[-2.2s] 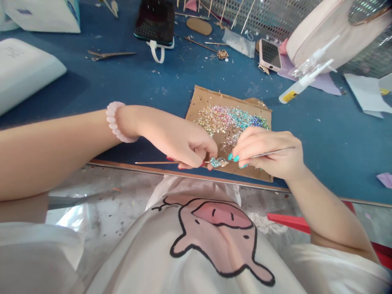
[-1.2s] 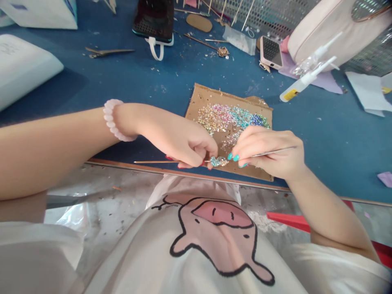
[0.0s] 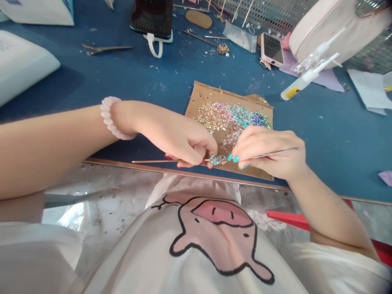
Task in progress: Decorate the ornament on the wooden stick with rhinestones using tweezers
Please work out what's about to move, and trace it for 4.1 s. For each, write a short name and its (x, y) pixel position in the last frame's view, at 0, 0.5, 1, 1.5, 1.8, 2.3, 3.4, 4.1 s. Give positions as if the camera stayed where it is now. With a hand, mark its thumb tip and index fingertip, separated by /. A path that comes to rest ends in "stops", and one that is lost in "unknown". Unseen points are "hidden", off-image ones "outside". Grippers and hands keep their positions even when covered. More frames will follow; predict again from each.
stick with jeweled ornament: (212, 160) (212, 160) (212, 160) (212, 160) (212, 160) (212, 161) (212, 161) (222, 158)
left hand: (193, 156)/(200, 171) (194, 156)/(199, 170) (194, 157)/(199, 170) (191, 156)/(197, 172) (192, 156)/(200, 174) (191, 156)/(194, 169) (190, 155)/(195, 170) (203, 163)/(212, 168)

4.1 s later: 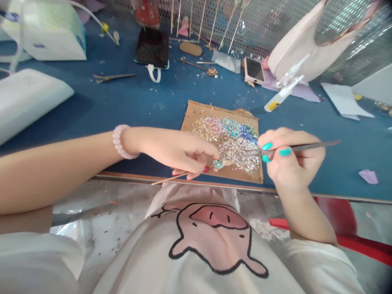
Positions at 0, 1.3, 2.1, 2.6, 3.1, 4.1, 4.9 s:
stick with jeweled ornament: (214, 165) (226, 157) (225, 158) (225, 158) (224, 150) (223, 153) (223, 153)
metal tweezers: hidden (267, 163) (267, 162) (274, 166) (293, 169) (266, 159) (264, 158)
left hand: (198, 170)/(205, 174) (220, 166)/(210, 169) (221, 165)/(208, 171) (219, 164)/(211, 171) (214, 156)/(211, 160) (210, 157)/(203, 160) (214, 157)/(205, 161)

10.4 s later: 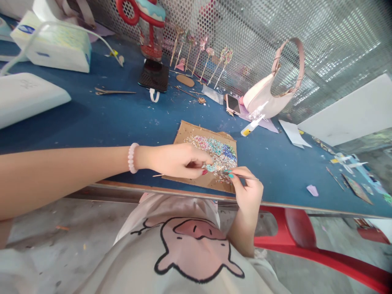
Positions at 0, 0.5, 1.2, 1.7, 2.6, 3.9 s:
stick with jeweled ornament: (209, 168) (209, 165) (197, 109) (193, 114) (195, 122) (196, 124)
left hand: (201, 170)/(196, 175) (202, 169)/(201, 174) (193, 118)/(197, 123) (194, 116)/(189, 126) (190, 125)/(186, 132) (192, 124)/(189, 135)

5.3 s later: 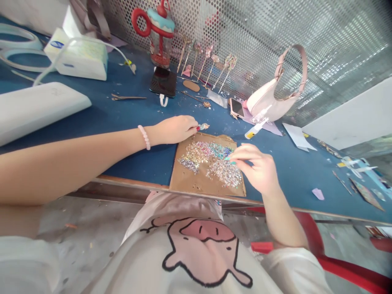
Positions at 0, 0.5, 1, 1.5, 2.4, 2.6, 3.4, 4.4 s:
metal tweezers: (238, 160) (223, 148) (230, 160) (232, 158) (234, 157) (234, 155) (228, 151) (230, 158)
right hand: (231, 159)/(228, 162) (216, 150)/(213, 152) (224, 165)/(221, 169) (225, 164)/(223, 168) (227, 163)/(225, 167) (225, 161)/(224, 163) (219, 155)/(217, 157) (222, 163)/(221, 166)

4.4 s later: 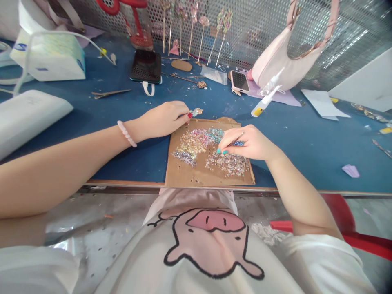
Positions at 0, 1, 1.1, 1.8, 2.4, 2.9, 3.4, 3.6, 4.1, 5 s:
stick with jeweled ornament: (194, 112) (195, 112) (195, 112) (195, 113) (194, 113) (195, 113) (194, 113) (195, 113) (195, 111) (206, 143)
metal tweezers: (230, 143) (233, 142) (233, 142) (234, 142) (233, 143) (231, 145) (231, 145) (232, 144) (232, 144) (247, 137)
left hand: (192, 114)/(190, 127) (196, 113)/(192, 127) (194, 114)/(191, 127) (195, 126)/(196, 125) (194, 125)/(195, 125) (195, 121)/(195, 124) (194, 119)/(194, 125) (196, 124)/(197, 125) (197, 122)/(196, 124) (200, 143)/(195, 150)
right hand: (221, 151)/(221, 154) (224, 150)/(224, 154) (224, 149)/(225, 154) (225, 149)/(225, 154) (224, 150)/(224, 154) (222, 152)/(222, 155) (222, 152)/(223, 155) (222, 152)/(222, 156) (223, 152)/(223, 156) (231, 144)/(230, 148)

